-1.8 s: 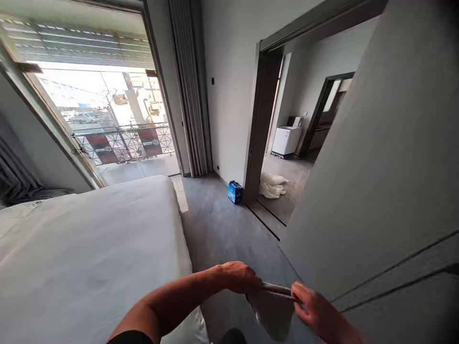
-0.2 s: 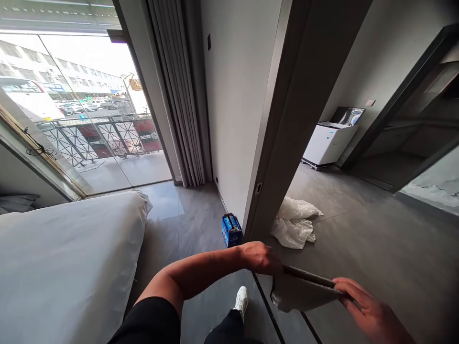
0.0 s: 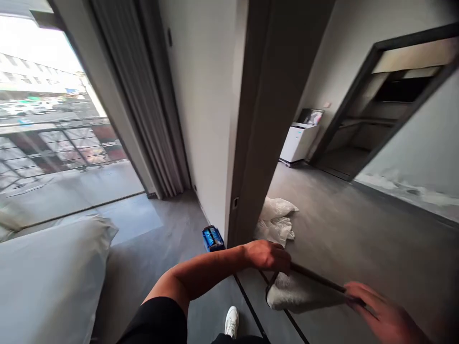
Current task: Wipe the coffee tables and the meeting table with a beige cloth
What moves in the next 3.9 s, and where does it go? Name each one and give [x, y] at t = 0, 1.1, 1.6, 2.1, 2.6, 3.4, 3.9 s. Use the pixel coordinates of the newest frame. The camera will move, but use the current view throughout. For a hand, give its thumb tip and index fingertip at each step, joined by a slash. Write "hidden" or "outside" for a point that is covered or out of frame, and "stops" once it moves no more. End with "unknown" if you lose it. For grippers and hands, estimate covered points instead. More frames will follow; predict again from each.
beige cloth with dark trim: [305, 290] [444, 189] outside outside outside hidden hidden
left hand: [284, 271]/[281, 274] [435, 173]/[423, 179] unknown
right hand: [345, 287]/[343, 287] outside outside outside outside unknown

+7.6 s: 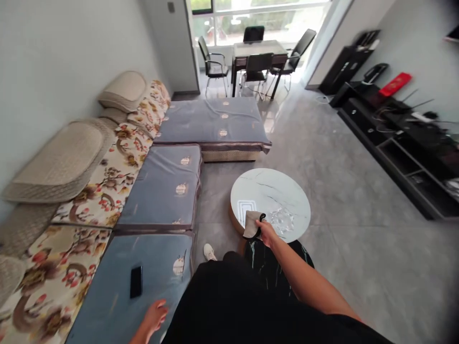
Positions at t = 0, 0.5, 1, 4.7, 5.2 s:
beige cloth with dark trim: [252, 225] [267, 184] [260, 187] hidden [253, 212]
right hand: [252, 220]/[254, 221] [258, 186]/[258, 183] [253, 219]/[255, 217] [240, 208]/[246, 214] [244, 213]/[249, 218]

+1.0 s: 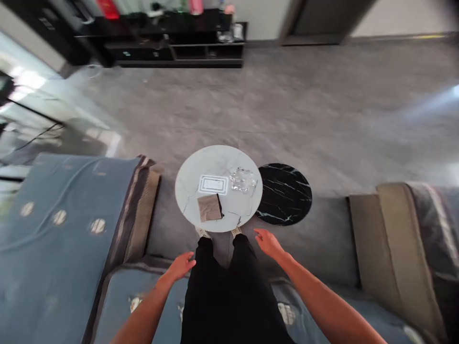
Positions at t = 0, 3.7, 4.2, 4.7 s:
beige cloth with dark trim: [209, 207] hidden [238, 222] [229, 223]
right hand: [256, 240]/[252, 234] [229, 234]/[237, 227] [236, 229]/[242, 224] [225, 211]/[234, 204]

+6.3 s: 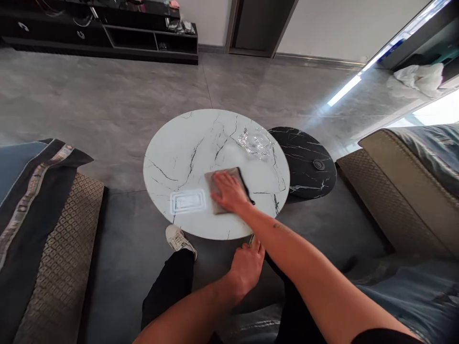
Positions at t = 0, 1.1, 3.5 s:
beige cloth with dark trim: [227, 189] [266, 193] [237, 183]
left hand: [255, 264]/[263, 247] [263, 248]/[267, 240] [265, 276]/[268, 265]
right hand: [213, 193]/[215, 176] [251, 191]/[260, 176] [220, 188]/[220, 169]

